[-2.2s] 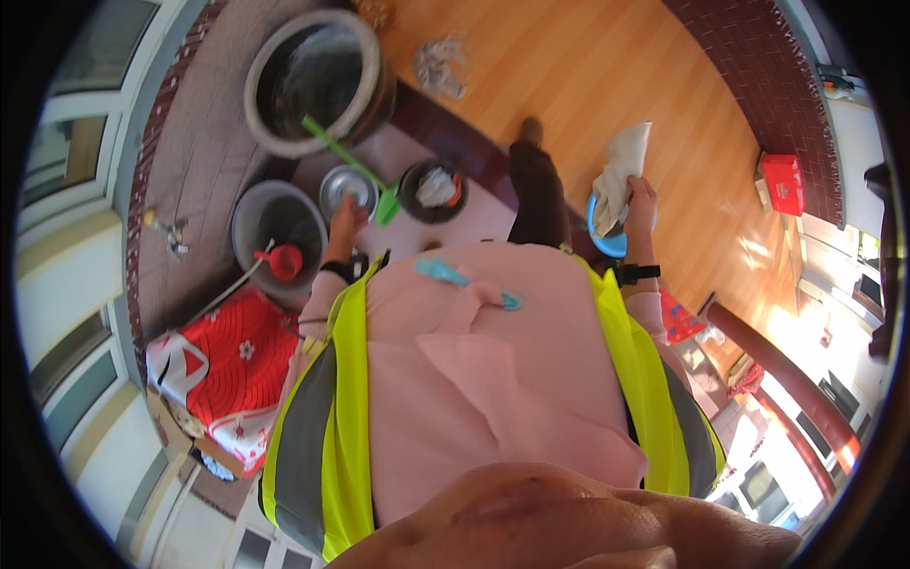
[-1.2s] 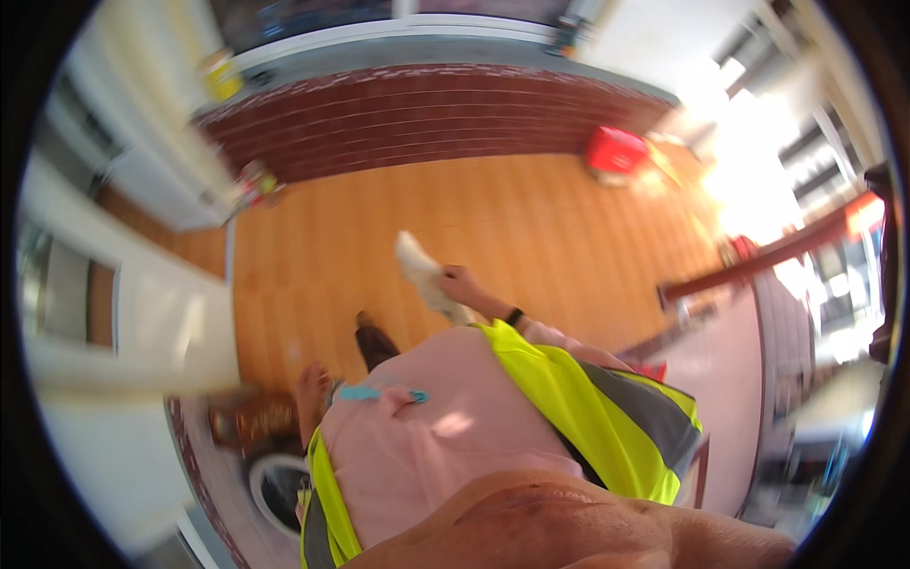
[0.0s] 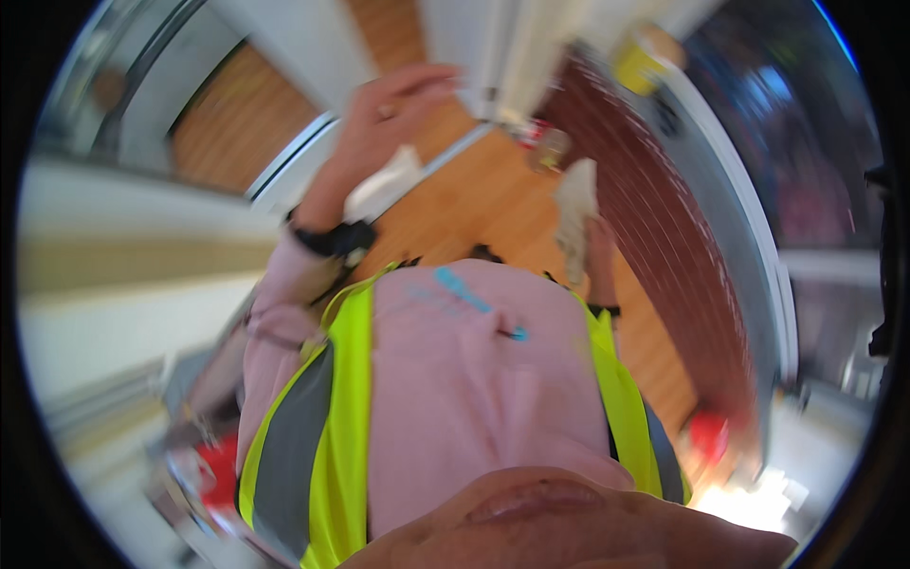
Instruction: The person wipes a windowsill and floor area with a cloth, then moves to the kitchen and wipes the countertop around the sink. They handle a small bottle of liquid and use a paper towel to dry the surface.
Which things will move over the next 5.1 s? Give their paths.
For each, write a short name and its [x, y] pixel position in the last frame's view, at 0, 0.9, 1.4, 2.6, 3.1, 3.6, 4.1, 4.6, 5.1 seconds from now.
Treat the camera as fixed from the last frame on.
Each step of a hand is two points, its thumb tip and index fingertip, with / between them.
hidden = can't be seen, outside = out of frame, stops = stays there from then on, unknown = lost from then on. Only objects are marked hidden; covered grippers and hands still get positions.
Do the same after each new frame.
white cloth: [574, 213] [495, 84] [481, 38] outside [320, 13] [296, 6] [277, 14] [230, 26] [222, 17]
left hand: [437, 97]/[449, 81] [442, 91]/[444, 92] outside outside outside outside unknown
right hand: [588, 220]/[580, 221] [506, 81]/[500, 84] [486, 28]/[484, 31] outside [329, 0]/[327, 7] outside/[300, 1] [281, 5]/[282, 9] [234, 17]/[237, 20] [225, 10]/[228, 13]

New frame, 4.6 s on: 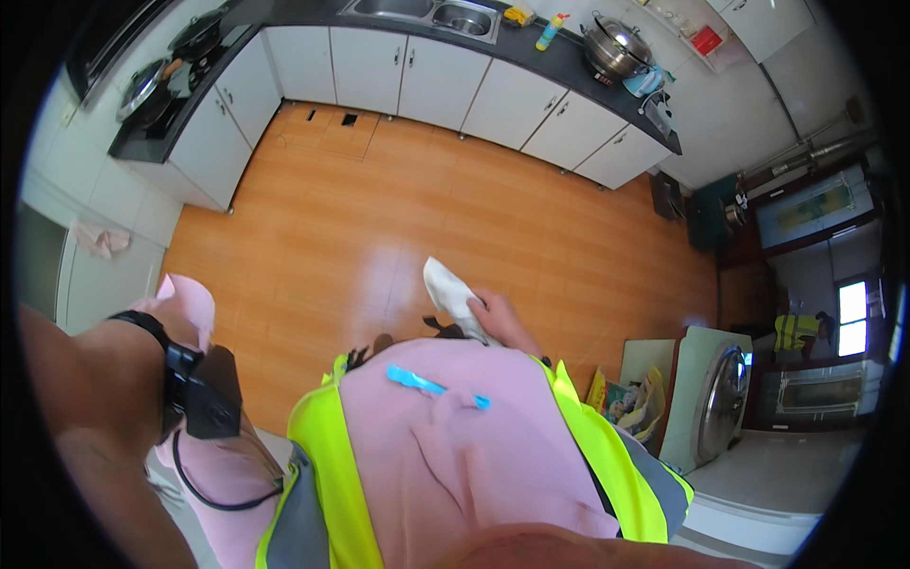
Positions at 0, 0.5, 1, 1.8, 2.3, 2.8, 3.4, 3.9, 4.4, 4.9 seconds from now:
white cloth: [451, 296] [461, 202] [482, 154] [505, 87] [547, 79] [568, 76] [566, 87] [566, 80] stops
yellow dish soap bottle with red cap: [550, 33] [550, 33] [550, 33] [550, 33] [550, 33] [550, 33] [552, 32] [556, 25] [573, 6] outside
right hand: [471, 303]/[468, 296] [476, 206]/[474, 205] [496, 157]/[494, 158] [515, 90]/[516, 93] [556, 81]/[556, 84] [557, 80]/[571, 74] [549, 86]/[565, 83] [552, 76]/[566, 73] stops

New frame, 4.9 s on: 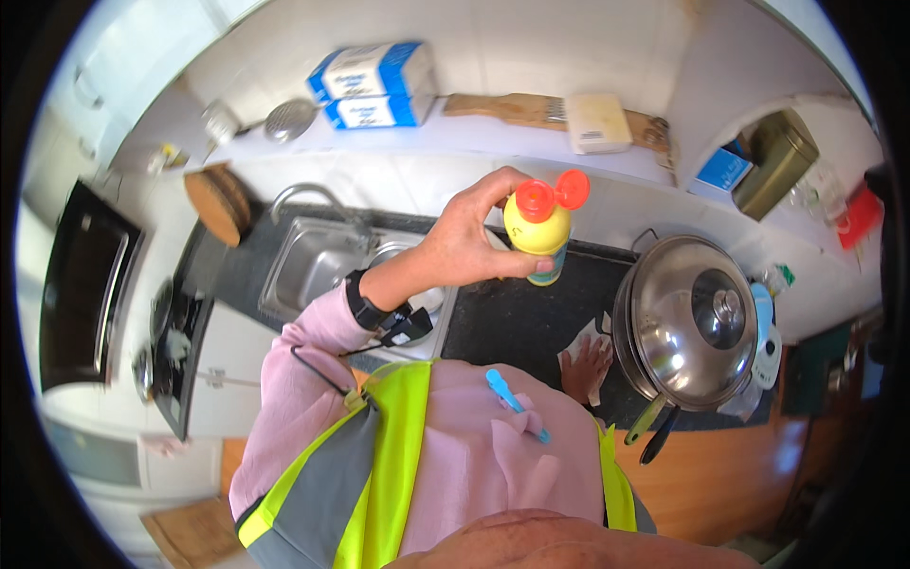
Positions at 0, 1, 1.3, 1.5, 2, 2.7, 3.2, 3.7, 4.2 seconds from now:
white cloth: [586, 353] [588, 370] [566, 378] [548, 376] [543, 377] [536, 377] [537, 378] [530, 374] [562, 362]
yellow dish soap bottle with red cap: [540, 228] [211, 228] [184, 172] [185, 143] [197, 118] [203, 112] [206, 103] [200, 107] [200, 107]
left hand: [546, 265]/[542, 197] [214, 210]/[204, 207] [183, 154]/[176, 156] [185, 125]/[172, 131] [200, 97]/[185, 104] [213, 115]/[202, 116] [224, 129]/[214, 125] [208, 175]/[203, 169] [243, 278]/[241, 272]
right hand: [566, 353]/[590, 336] [567, 372]/[587, 360] [544, 379]/[564, 370] [526, 375]/[546, 367] unknown

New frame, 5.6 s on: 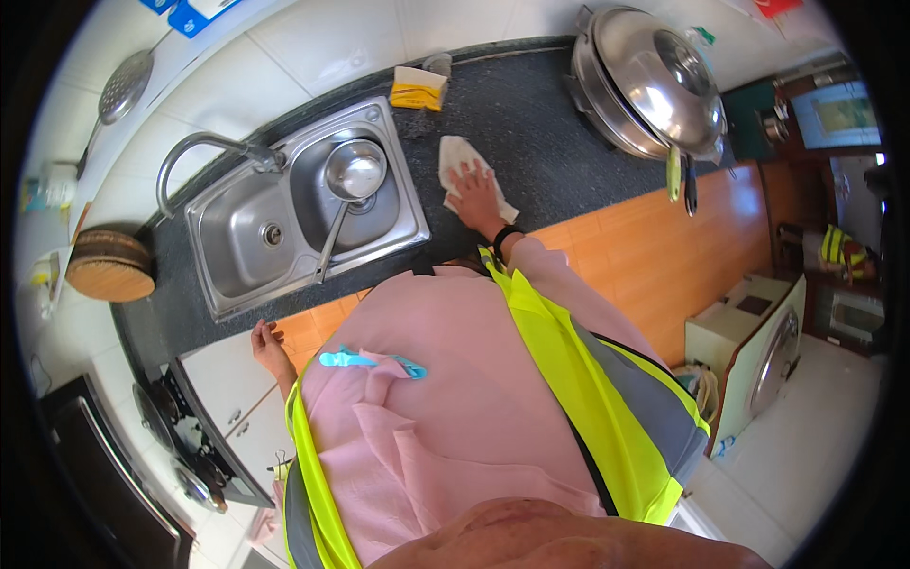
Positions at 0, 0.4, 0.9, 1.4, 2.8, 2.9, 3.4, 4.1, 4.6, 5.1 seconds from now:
white cloth: [468, 174] [450, 208] [545, 164] [649, 175] [458, 222] [459, 220] [462, 210] [450, 228] [428, 248] [309, 284]
left hand: [264, 327]/[263, 320] [270, 307]/[271, 301] [289, 291]/[290, 284] [308, 315]/[308, 309] [330, 366]/[329, 360] [328, 372]/[327, 366] [332, 376]/[333, 370] [338, 400]/[336, 395] [309, 392]/[308, 386] [291, 429]/[290, 424]
right hand: [449, 198]/[451, 170] [438, 237]/[432, 208] [523, 180]/[529, 157] [636, 180]/[646, 172] [454, 250]/[445, 227] [454, 248]/[448, 224] [459, 239]/[455, 216] [439, 249]/[437, 227] [420, 271]/[415, 253] [315, 305]/[307, 290]

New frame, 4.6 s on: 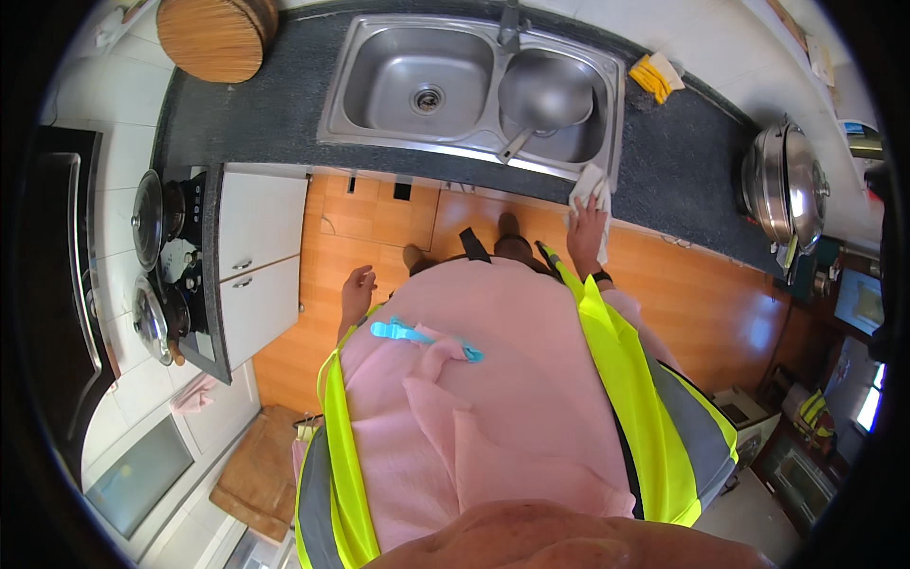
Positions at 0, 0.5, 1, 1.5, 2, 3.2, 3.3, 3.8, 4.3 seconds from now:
white cloth: [590, 199] [458, 163] [448, 136] [345, 128] [306, 115] [341, 50] [332, 58] [310, 92] [313, 133]
left hand: [371, 274]/[370, 268] [313, 307]/[312, 300] [303, 319]/[301, 312] [252, 277]/[252, 270] [238, 257]/[240, 249] [233, 265]/[233, 259] [233, 258]/[234, 253] [234, 245]/[235, 240] [243, 240]/[245, 234]
right hand: [570, 215]/[574, 197] [448, 187]/[449, 168] [439, 147]/[443, 139] [337, 142]/[342, 134] [304, 128]/[316, 120] [315, 61]/[321, 40] [305, 66]/[312, 44] [292, 113]/[298, 85] [304, 165]/[300, 134]

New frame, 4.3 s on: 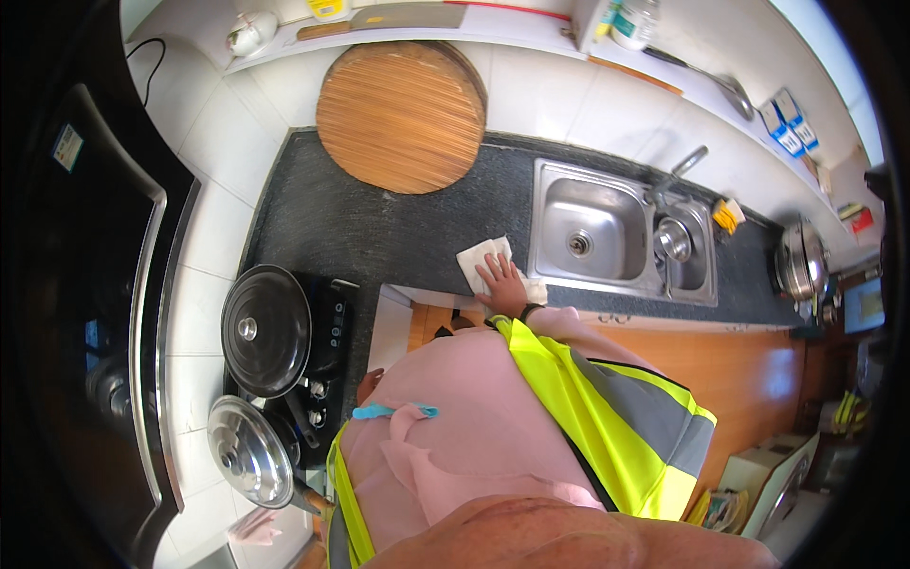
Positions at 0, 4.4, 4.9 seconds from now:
white cloth: [492, 267] [351, 369] [479, 309]
right hand: [478, 298]/[478, 266] [367, 385]/[350, 386] [483, 309]/[468, 298]

